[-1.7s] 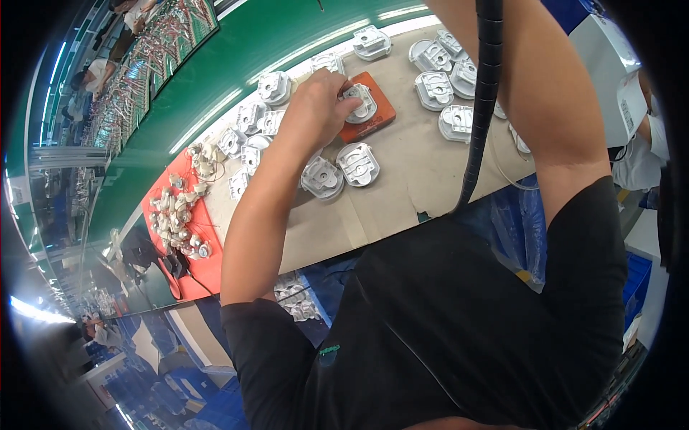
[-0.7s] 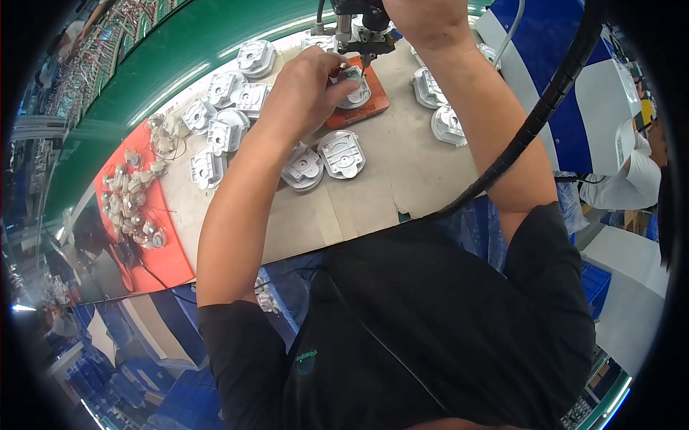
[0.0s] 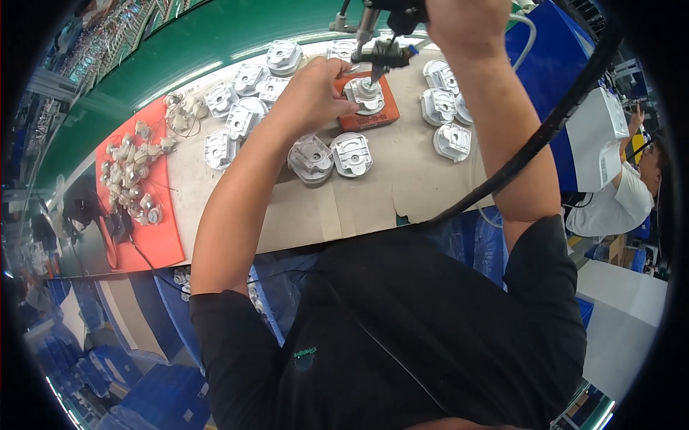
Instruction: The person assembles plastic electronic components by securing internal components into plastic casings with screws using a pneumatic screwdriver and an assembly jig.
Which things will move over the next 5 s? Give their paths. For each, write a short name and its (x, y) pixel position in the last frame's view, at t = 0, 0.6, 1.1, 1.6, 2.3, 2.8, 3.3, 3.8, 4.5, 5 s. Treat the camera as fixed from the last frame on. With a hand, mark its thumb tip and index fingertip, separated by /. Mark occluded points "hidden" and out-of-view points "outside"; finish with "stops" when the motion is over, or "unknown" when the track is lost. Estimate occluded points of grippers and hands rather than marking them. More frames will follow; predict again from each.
pneumatic screwdriver: (395, 27) (366, 45) (407, 6) outside stops
white plastic casing with motor: (365, 97) (369, 99) (366, 95) (369, 96) (223, 194) (232, 350) (225, 337) (219, 324) stops
white plastic casing: hidden hidden outside outside (391, 4) (400, 18) (414, 43) (368, 96) stops
left hand: (354, 108)/(346, 75) (350, 110)/(343, 77) (359, 104)/(345, 78) (370, 91)/(366, 75) (216, 221)/(200, 207) (225, 350)/(227, 356) (220, 328)/(226, 335) (208, 330)/(215, 337) (168, 219)/(153, 215) (147, 216)/(138, 210)

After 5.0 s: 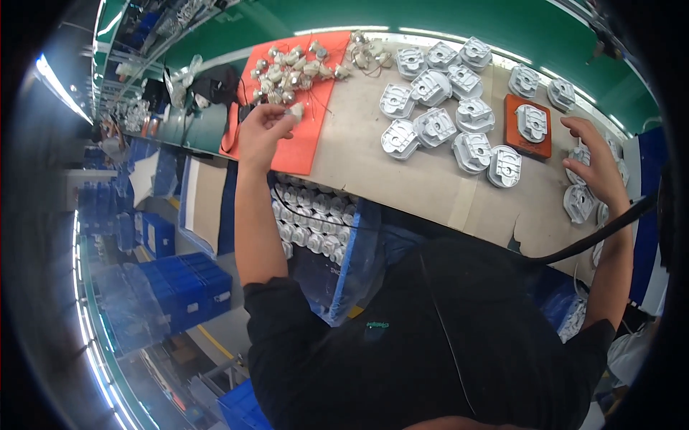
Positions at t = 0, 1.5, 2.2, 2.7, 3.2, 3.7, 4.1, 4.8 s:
pneumatic screwdriver: (606, 45) (606, 45) (606, 45) (606, 45) (602, 63) (586, 89) (579, 88) (579, 75)
small round wired motor: (295, 112) (538, 112) stops
left hand: (288, 119)/(282, 110) (529, 117)/(528, 93) (523, 114)/(531, 101) (520, 117)/(527, 105) (529, 124)/(536, 113) (525, 122)/(534, 111) (525, 118)/(535, 109) (508, 109)/(515, 98)
right hand: (570, 166)/(564, 120) (576, 159)/(585, 125) (575, 162)/(583, 127) unknown

